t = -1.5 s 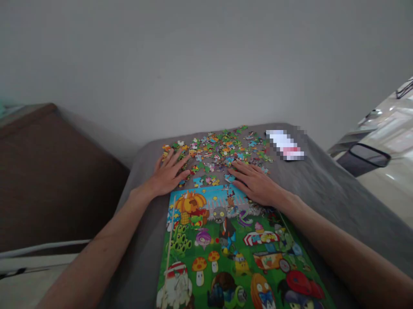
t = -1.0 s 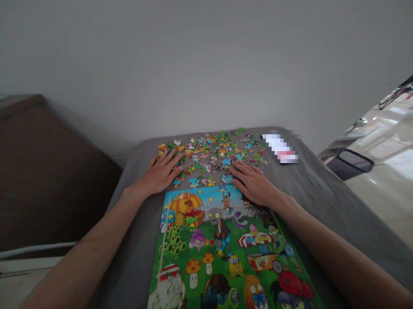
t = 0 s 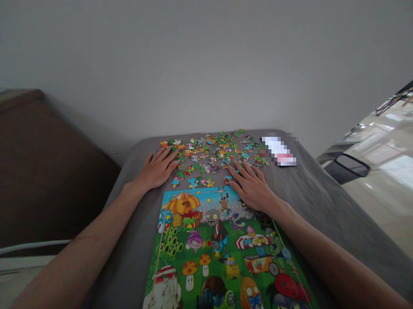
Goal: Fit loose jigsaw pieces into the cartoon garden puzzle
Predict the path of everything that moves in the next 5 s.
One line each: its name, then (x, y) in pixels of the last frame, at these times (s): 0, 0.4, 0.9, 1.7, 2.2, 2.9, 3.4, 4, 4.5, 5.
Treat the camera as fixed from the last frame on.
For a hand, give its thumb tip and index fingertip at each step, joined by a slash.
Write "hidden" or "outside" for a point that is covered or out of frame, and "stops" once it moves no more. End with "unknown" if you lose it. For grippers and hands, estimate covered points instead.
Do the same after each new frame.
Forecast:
left hand: (176, 161)/(176, 152) (178, 172)/(177, 161) (181, 171)/(177, 160) (192, 167)/(194, 161) (182, 161)/(186, 156) (165, 145)/(167, 143) (165, 146)/(162, 147) (168, 152)/(167, 146) (161, 147)/(167, 145) (160, 145)/(159, 140)

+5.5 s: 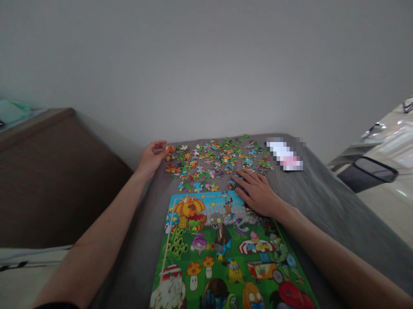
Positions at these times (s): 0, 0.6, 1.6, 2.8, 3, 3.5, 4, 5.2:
orange jigsaw piece: (170, 149) (191, 200) stops
orange patterned jigsaw piece: hidden hidden hidden hidden hidden (223, 148) (192, 161) (170, 160)
left hand: (169, 150)/(167, 143) (193, 201)/(188, 200) (191, 205)/(193, 185) (192, 195)/(193, 181) (196, 183)/(198, 177) (224, 152)/(226, 147) (190, 164)/(193, 160) (169, 162)/(174, 158)
right hand: (237, 188)/(232, 178) (237, 189)/(231, 178) (238, 188)/(232, 175) (238, 187)/(232, 174) (237, 187)/(232, 174) (235, 189)/(232, 174) (236, 187)/(232, 173) (195, 152)/(193, 147)

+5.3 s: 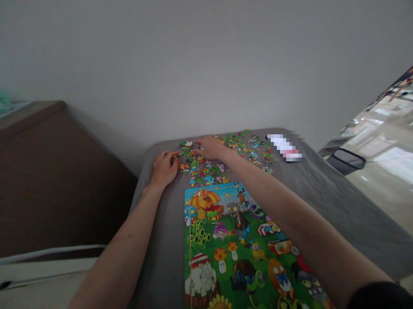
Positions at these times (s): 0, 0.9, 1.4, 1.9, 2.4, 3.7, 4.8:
orange patterned jigsaw piece: (177, 156) (198, 162) hidden hidden hidden hidden hidden
orange-yellow jigsaw piece: (196, 148) (208, 199) (208, 203) (207, 204) (206, 202) (204, 198) (204, 197)
left hand: (176, 158)/(179, 154) (195, 166)/(199, 162) (207, 183)/(208, 173) (209, 192)/(210, 177) (207, 195)/(210, 178) (208, 195)/(208, 179) (205, 195)/(206, 180)
right hand: (193, 151)/(194, 144) (211, 214)/(208, 207) (210, 215)/(208, 211) (207, 214)/(205, 207) (205, 209)/(205, 201) (208, 208)/(205, 200) (206, 214)/(205, 201)

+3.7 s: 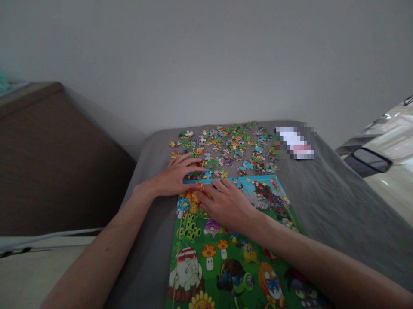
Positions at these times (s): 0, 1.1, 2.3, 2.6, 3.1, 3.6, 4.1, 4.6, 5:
orange and blue jigsaw piece: hidden hidden hidden hidden hidden (219, 130) (219, 131) (204, 162) (191, 182)
left hand: (203, 189)/(205, 172) (200, 189)/(203, 172) (197, 188)/(202, 172) (198, 189)/(203, 173) (205, 179)/(211, 164) (219, 135)/(221, 129) (223, 129)/(220, 132) (198, 161)/(209, 160) (184, 182)/(192, 179)

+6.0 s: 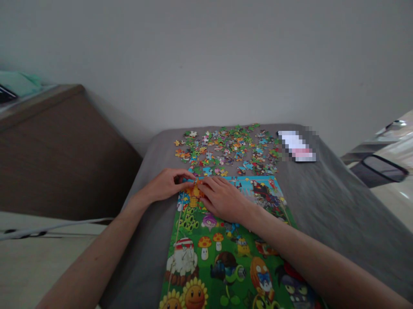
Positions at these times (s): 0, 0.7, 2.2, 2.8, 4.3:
left hand: (195, 184)/(195, 181) (188, 180)/(194, 178) (196, 182)/(195, 175) (191, 181)/(188, 177) (228, 149)/(230, 149)
right hand: (199, 198)/(198, 190) (199, 198)/(198, 191) (204, 197)/(202, 192) (211, 194)/(204, 188) (273, 162)/(267, 156)

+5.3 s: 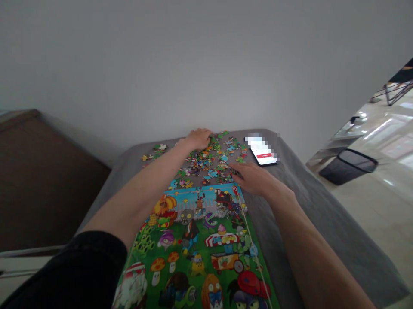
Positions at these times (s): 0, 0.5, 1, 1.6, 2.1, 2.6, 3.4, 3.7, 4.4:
left hand: (207, 139)/(212, 135) (233, 143)/(232, 139) (218, 150)/(221, 144) (235, 141)/(236, 133) (229, 142)/(235, 143) (189, 156)/(195, 151) (164, 160)/(174, 153) (158, 155)/(165, 149) (152, 176)/(155, 170)

